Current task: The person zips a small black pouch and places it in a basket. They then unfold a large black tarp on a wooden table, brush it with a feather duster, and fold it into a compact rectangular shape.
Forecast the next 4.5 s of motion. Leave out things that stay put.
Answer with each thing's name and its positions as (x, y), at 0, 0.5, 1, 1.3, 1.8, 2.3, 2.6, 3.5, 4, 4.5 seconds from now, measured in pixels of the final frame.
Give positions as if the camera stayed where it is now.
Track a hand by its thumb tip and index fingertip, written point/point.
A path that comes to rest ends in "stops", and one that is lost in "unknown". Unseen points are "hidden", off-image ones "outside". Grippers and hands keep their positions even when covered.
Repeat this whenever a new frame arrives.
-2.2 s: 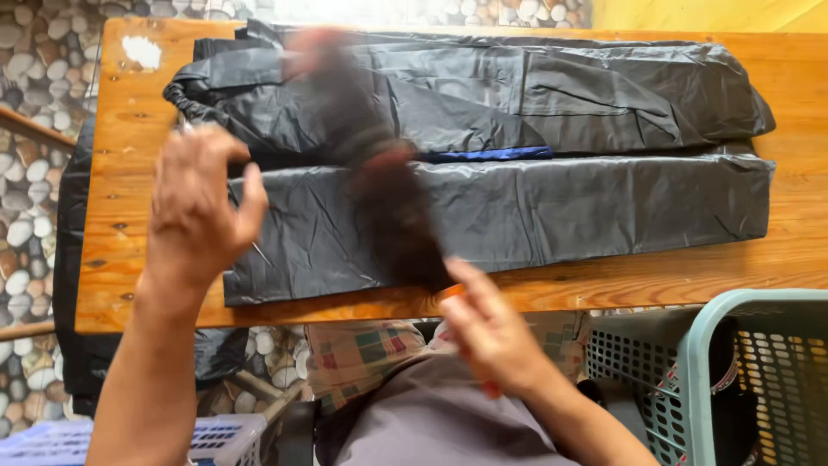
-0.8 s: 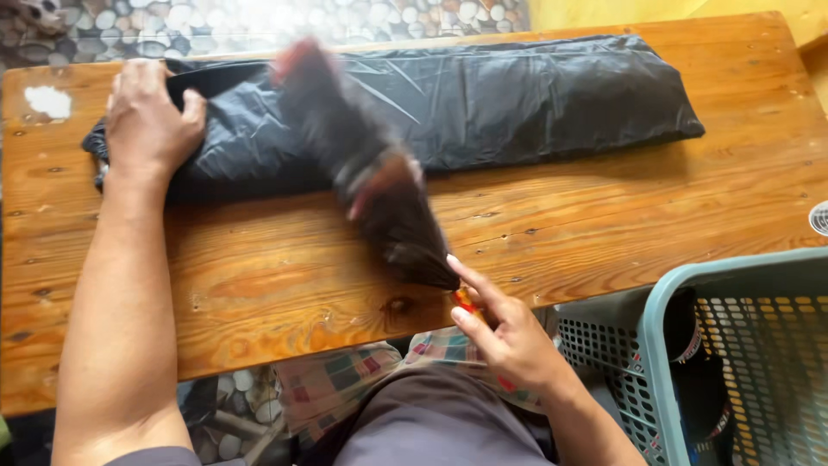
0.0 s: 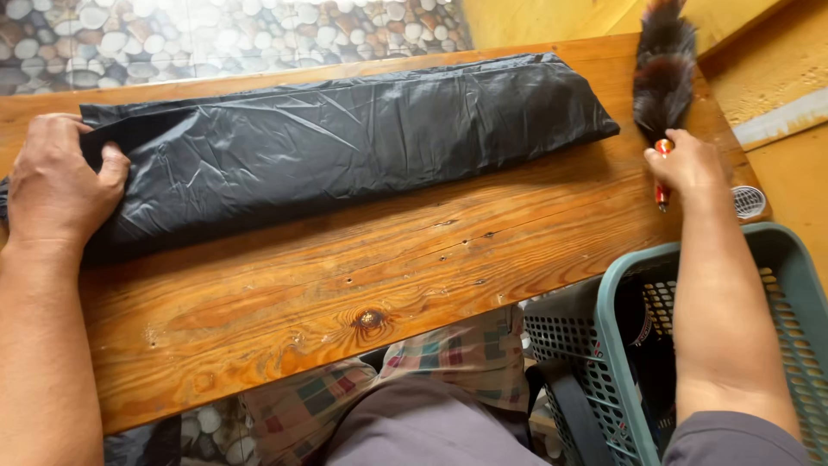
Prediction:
black tarp: (323, 149) (325, 145) (338, 161) (343, 188) stops
feather duster with orange handle: (664, 91) (643, 112) (643, 112) (643, 112) (643, 112) (643, 112) (643, 112) (643, 112) (643, 112) (660, 110)
left hand: (109, 148)/(82, 130) (272, 147)/(245, 98) (197, 168)/(148, 128) (184, 201)/(150, 161) (166, 199)/(136, 163) (166, 198)/(136, 165) (162, 192)/(131, 156) (477, 183)/(467, 132) stops
right hand: (649, 153)/(668, 134) (483, 106)/(481, 67) (504, 112)/(502, 86) (525, 128)/(522, 112) (519, 99)/(516, 85) (336, 184)/(332, 137) (470, 136)/(477, 99) (502, 123)/(512, 96) (652, 93)/(622, 91) (643, 154)/(671, 151)

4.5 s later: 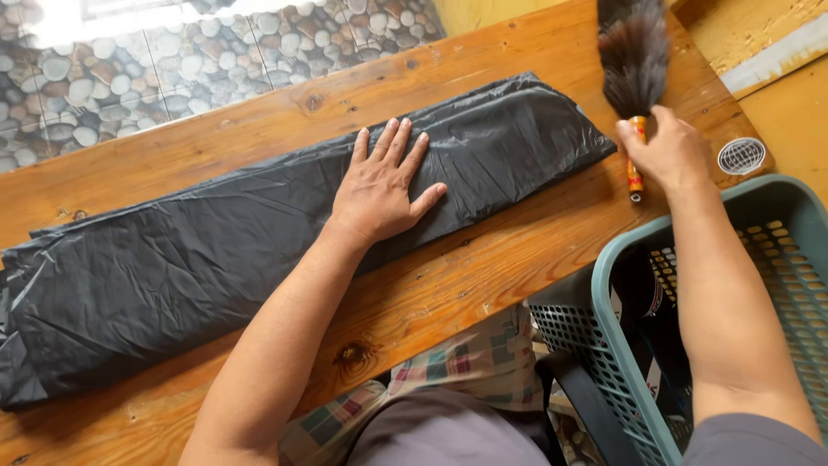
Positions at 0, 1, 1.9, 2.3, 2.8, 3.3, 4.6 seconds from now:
feather duster with orange handle: (634, 71) (593, 146) (649, 79) stops
left hand: (444, 184)/(427, 129) (445, 185)/(426, 130) (446, 185)/(427, 131) (420, 187)/(399, 132) (126, 255)/(78, 218) (97, 264)/(49, 230) (279, 230)/(246, 185)
right hand: (624, 119)/(656, 109) (630, 225)/(626, 189) (482, 147)/(479, 101) (515, 132)/(518, 89) (521, 128)/(527, 87) (532, 121)/(527, 89) (385, 198)/(365, 154)

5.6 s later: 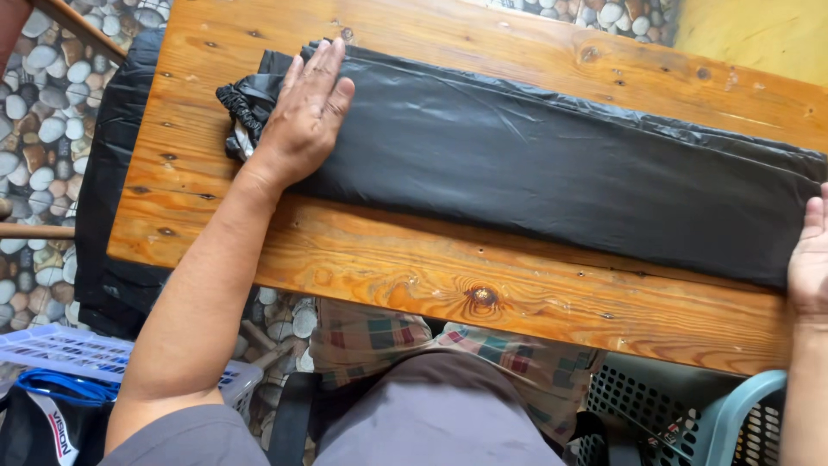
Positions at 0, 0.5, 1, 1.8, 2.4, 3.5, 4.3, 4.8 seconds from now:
black tarp: (543, 166) (543, 166) (543, 166) (543, 166) (543, 170) (585, 188) (590, 184) (599, 189)
left hand: (350, 89)/(343, 45) (329, 73)/(334, 42) (330, 68)/(334, 37) (269, 39)/(278, 10) (248, 154)/(230, 153) (325, 154)/(275, 99) (329, 178)/(329, 103) (358, 167)/(372, 128)

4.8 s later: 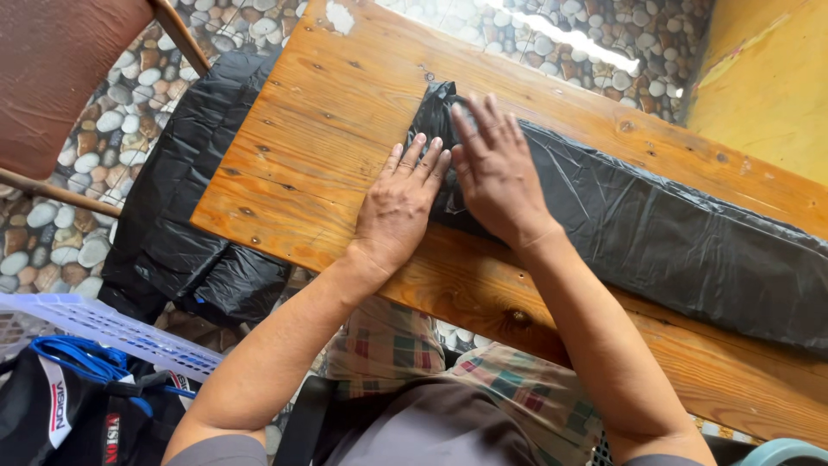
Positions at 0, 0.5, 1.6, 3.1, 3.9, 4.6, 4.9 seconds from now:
black tarp: (640, 236) (643, 233) (633, 228) (651, 235) (662, 242) stops
left hand: (429, 186)/(448, 155) (456, 151)/(447, 96) (444, 152)/(448, 102) (490, 208)/(484, 153) (493, 231)/(519, 177) (487, 216)/(526, 186) (491, 216)/(527, 185)
right hand: (455, 151)/(455, 108) (454, 167)/(451, 132) (449, 153)/(464, 119) (515, 144)/(520, 110) (563, 186)/(584, 157) (582, 156)/(609, 132) (546, 169)/(581, 132)

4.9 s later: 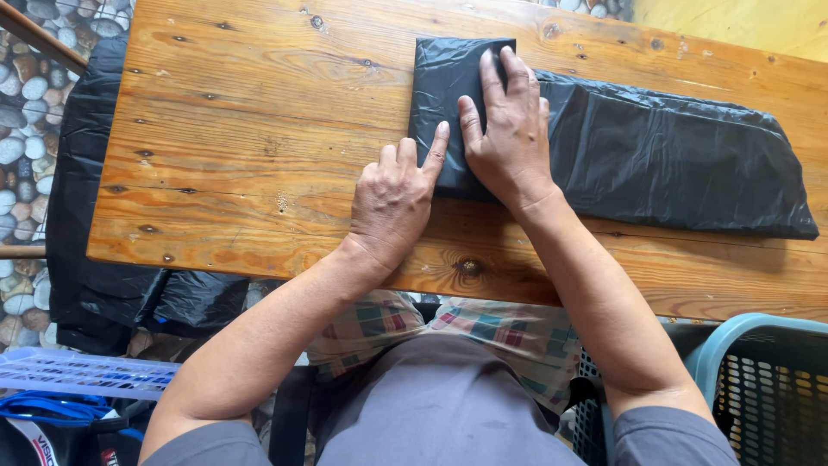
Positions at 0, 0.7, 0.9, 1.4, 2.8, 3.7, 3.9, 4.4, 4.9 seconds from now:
black tarp: (608, 149) (608, 152) (610, 151) (613, 150) (615, 144) (621, 151) (626, 149) (627, 140) (636, 146)
left hand: (415, 169)/(444, 126) (413, 187)/(430, 138) (460, 121)/(457, 80) (506, 58)/(489, 57) (482, 132)/(488, 100) (462, 141)/(410, 134) (462, 154)/(419, 140) (489, 175)/(435, 111) (499, 183)/(478, 105)
right hand: (463, 102)/(491, 50) (464, 107)/(479, 69) (466, 106)/(478, 70) (488, 104)/(494, 94) (519, 137)/(523, 100) (490, 167)/(492, 125) (489, 167)/(493, 124) (487, 159)/(491, 115) (526, 153)/(505, 116)

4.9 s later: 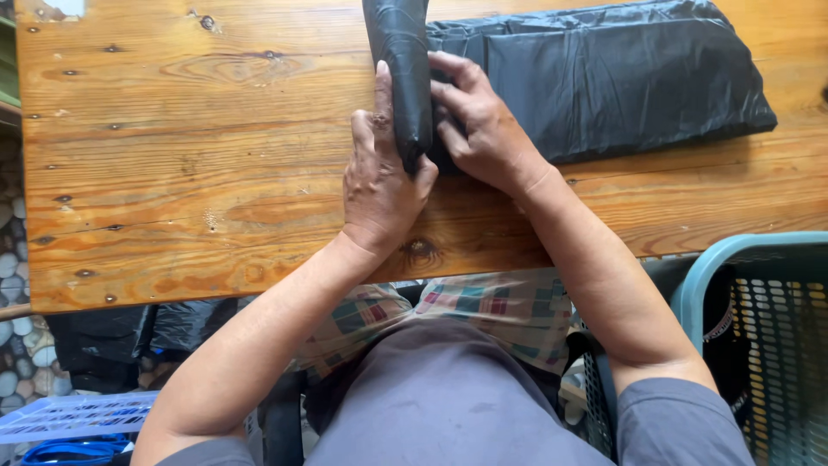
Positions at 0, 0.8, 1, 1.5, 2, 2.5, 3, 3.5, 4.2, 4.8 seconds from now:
black tarp: (556, 88) (569, 82) (558, 86) (561, 93) (581, 91) (571, 94) (563, 94) (561, 87) (544, 84) (534, 89)
left hand: (428, 157)/(377, 80) (432, 136)/(452, 87) (429, 150)/(390, 74) (420, 158)/(383, 75) (435, 160)/(439, 88) (417, 160)/(423, 98) (445, 163)/(425, 89) (443, 11)/(393, 30) (467, 87)/(446, 36) (465, 94)/(442, 44)
right hand: (446, 120)/(412, 85) (481, 57)/(473, 21) (473, 58)/(467, 33) (416, 93)/(409, 73) (501, 6)/(451, 26) (467, 37)/(474, 31) (464, 77)/(507, 10) (462, 68)/(496, 23) (456, 89)/(450, 48) (489, 108)/(490, 57)

